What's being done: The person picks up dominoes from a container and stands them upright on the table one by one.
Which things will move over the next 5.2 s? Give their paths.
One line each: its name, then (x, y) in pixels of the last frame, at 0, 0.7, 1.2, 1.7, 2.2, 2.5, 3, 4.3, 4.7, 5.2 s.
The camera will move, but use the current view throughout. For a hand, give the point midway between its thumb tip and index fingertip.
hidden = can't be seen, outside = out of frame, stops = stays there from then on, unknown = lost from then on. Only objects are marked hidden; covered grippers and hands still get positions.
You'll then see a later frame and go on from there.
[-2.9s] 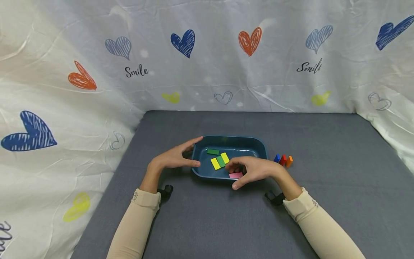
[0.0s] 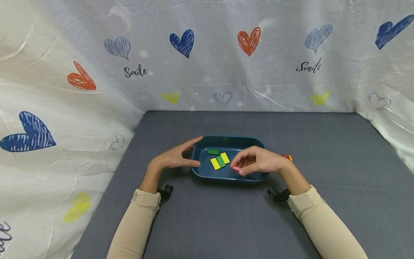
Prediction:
pink domino: (237, 168) (270, 153) (297, 147) (297, 161) stops
right hand: (235, 172) (269, 151) (296, 147) (296, 159) (294, 161) (294, 162) (294, 162) (217, 156) (211, 162) (211, 161)

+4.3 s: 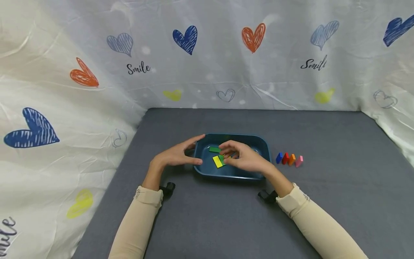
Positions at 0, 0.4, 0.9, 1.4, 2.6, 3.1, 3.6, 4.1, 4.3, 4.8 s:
yellow domino: (217, 162) (217, 162) (217, 161) (215, 166) (214, 170) (215, 171) (216, 173) (218, 174) stops
right hand: (220, 155) (213, 160) (213, 160) (212, 159) (212, 163) (212, 167) (214, 166) (216, 166) (216, 166) (218, 170)

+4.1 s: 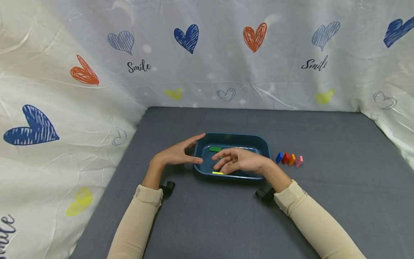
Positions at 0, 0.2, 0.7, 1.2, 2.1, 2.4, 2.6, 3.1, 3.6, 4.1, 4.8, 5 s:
yellow domino: (218, 173) (218, 173) (221, 173) (224, 173) (230, 172) (234, 162) (245, 156) (273, 152) (290, 158) (305, 155) (311, 159) (308, 160)
right hand: (216, 166) (217, 166) (218, 169) (220, 173) (226, 174) (232, 163) (241, 156) (269, 148) (285, 154) (303, 152) (310, 156) (307, 158)

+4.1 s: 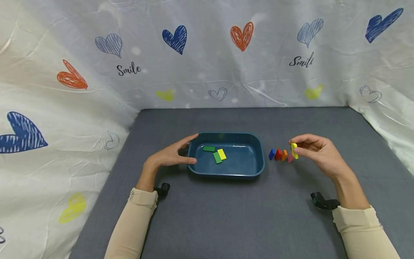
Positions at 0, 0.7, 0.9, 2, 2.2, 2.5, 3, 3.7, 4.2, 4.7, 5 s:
right hand: (293, 147) (301, 151) (298, 153) (296, 156) (296, 154) (295, 143) (255, 141) (219, 154) (221, 152) (221, 151) (219, 153)

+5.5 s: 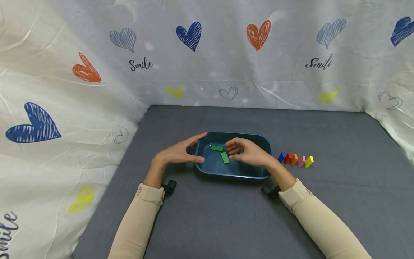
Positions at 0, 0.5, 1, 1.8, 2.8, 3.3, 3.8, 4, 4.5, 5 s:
light green domino: (225, 158) (223, 159) (223, 159) (223, 160) (228, 152) (252, 146) (302, 146) (317, 148) (321, 160) (317, 162)
right hand: (226, 152) (221, 153) (219, 155) (217, 156) (224, 152) (249, 146) (301, 144) (316, 147) (320, 158) (315, 161)

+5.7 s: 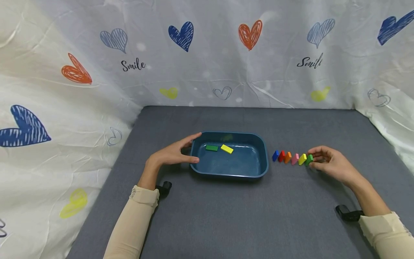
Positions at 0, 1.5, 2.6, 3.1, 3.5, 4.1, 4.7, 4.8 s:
right hand: (307, 159) (229, 146) (222, 151) (220, 152) stops

